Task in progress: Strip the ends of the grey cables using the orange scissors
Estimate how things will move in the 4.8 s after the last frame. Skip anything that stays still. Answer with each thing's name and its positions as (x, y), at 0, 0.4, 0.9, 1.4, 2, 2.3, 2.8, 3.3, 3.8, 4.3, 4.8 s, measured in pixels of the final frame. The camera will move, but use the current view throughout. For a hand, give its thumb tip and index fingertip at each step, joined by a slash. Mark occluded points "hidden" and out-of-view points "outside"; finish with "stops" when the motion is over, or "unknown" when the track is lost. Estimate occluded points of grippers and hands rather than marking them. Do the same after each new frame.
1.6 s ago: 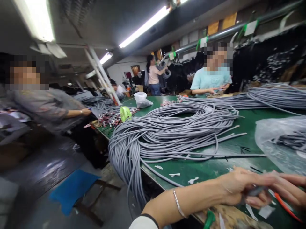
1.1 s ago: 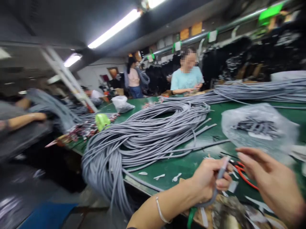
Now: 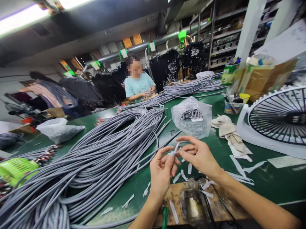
grey cable: (174, 153) (174, 155) (170, 155) (170, 148) (174, 154) (177, 156) (178, 152) (171, 150) (187, 159) (179, 155) (174, 154)
thin dark blade tool: hidden (189, 161) (186, 176) (187, 155) (188, 164) (193, 146) (193, 157) (191, 156) (190, 155) (190, 154) (192, 161)
left hand: (175, 154)/(174, 149) (176, 157)/(176, 152) (172, 150)/(177, 146) (173, 157)/(178, 159) (174, 158)/(179, 152) (175, 159)/(179, 154) (178, 155)/(182, 151) (172, 154)/(178, 154) (183, 160)/(186, 159) (182, 162)/(188, 160) (173, 153)/(177, 149)
right hand: (179, 151)/(177, 141) (181, 154)/(177, 159) (180, 160)/(180, 166) (177, 155)/(181, 163) (182, 151)/(185, 159) (181, 143)/(187, 159) (183, 150)/(182, 153) (180, 151)/(179, 160) (195, 137)/(195, 147) (185, 152)/(188, 158) (177, 158)/(181, 168)

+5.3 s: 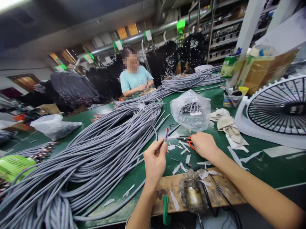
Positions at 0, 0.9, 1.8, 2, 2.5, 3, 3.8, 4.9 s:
orange scissors: (189, 141) (183, 141) (190, 139) (190, 141) (194, 137) (190, 150) (184, 152) (199, 141)
grey cable: (164, 141) (162, 140) (173, 142) (169, 141) (177, 145) (173, 147) (163, 156) outside
left hand: (167, 143)/(167, 138) (167, 142)/(170, 147) (179, 141)/(177, 133) (173, 138)/(177, 138) (178, 142)/(179, 143) (167, 154)/(178, 146) (165, 154)/(168, 163) outside
right hand: (196, 142)/(194, 144) (185, 139)/(186, 140) (179, 141)/(185, 140) (177, 142)/(185, 142) (181, 137)/(188, 137) (183, 152)/(187, 152) (183, 152)/(187, 153) (202, 141)/(204, 143)

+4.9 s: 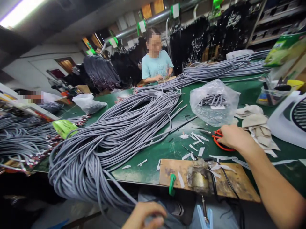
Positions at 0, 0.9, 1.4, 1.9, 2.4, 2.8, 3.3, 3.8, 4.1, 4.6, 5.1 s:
orange scissors: (216, 135) (223, 138) stops
grey cable: (187, 122) (161, 118) (143, 115) (185, 135) (188, 135) (185, 138) (183, 132) (185, 133) (187, 138) (183, 130) (185, 134)
thin dark blade tool: (185, 148) hidden hidden (235, 116) (221, 126) (214, 127) (207, 135) (204, 137) stops
right hand: (219, 136)/(221, 138) (195, 156)/(194, 156) (191, 141)/(188, 136) (216, 114)/(207, 120) (199, 125)/(197, 130) (193, 129)/(194, 132) (197, 131)/(194, 136) (194, 132)/(198, 143) (194, 132)/(196, 143) stops

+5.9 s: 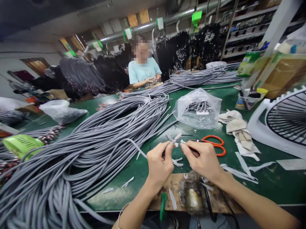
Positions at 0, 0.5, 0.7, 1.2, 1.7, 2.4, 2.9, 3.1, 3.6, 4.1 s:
grey cable: (173, 141) (176, 145) (176, 143) (174, 142) (173, 144) (174, 145) (172, 139) (174, 141) (177, 145) (178, 148)
thin dark blade tool: (193, 151) (192, 155) (194, 158) (192, 151) (193, 151) (193, 152) hidden hidden hidden hidden
left hand: (171, 146)/(176, 146) (174, 147)/(179, 144) (173, 145)/(177, 141) (173, 147)/(176, 141) (176, 145)/(182, 148) (174, 146)/(182, 146) (172, 139)/(177, 143) (175, 144)/(179, 145) (176, 150)/(179, 143) (178, 150)/(181, 148)
right hand: (182, 145)/(188, 158) (181, 153)/(185, 165) (181, 154)/(184, 164) (181, 146)/(187, 158) (180, 146)/(183, 159) (180, 149)/(181, 157) (180, 167)/(176, 168) (187, 142)/(185, 142) (187, 147)/(185, 146) (179, 147)/(182, 159)

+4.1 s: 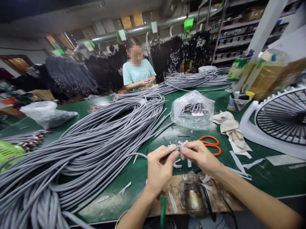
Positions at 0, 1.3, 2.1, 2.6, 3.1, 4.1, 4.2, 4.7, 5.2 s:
grey cable: (177, 149) (172, 153) (181, 151) (178, 146) (186, 154) (177, 146) (177, 147) (176, 147) (182, 150)
thin dark blade tool: hidden (191, 152) (196, 150) (201, 150) (206, 150) (203, 150) (198, 155) (201, 147) (193, 168)
left hand: (178, 152)/(181, 149) (173, 142)/(175, 150) (185, 154)/(186, 161) (178, 144)/(176, 135) (184, 153)/(191, 161) (177, 149)/(181, 145) (177, 149)/(182, 150) (174, 147)/(179, 148) (180, 154)/(186, 150)
right hand: (179, 148)/(183, 161) (178, 151)/(177, 156) (184, 149)/(186, 159) (184, 154)/(183, 158) (190, 146)/(190, 148) (186, 146)/(183, 143) (185, 148)/(181, 145) (185, 147)/(185, 156) (190, 149)/(186, 153)

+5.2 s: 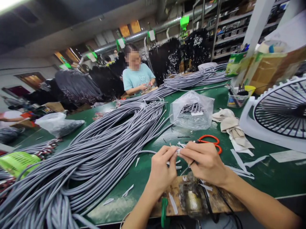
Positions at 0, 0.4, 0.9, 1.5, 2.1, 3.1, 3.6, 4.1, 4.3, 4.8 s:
orange scissors: (207, 142) (207, 142) (196, 141) (186, 140) (180, 151) (182, 153) (196, 144) (194, 149) (193, 147) (199, 140)
grey cable: (177, 151) (171, 151) (165, 145) (156, 144) (163, 147) (163, 148) (175, 151) (172, 145) (170, 153) (174, 149)
thin dark blade tool: (187, 168) (191, 158) hidden hidden hidden hidden hidden hidden hidden hidden
left hand: (175, 155)/(182, 151) (170, 152)/(176, 149) (167, 148)/(170, 140) (158, 144)/(163, 146) (165, 147)/(170, 156) (166, 147)/(170, 149) (182, 154)/(180, 153) (175, 146)/(178, 143) (169, 143)/(173, 146) (176, 152)/(173, 146)
right hand: (184, 150)/(181, 154) (179, 162)/(182, 169) unknown

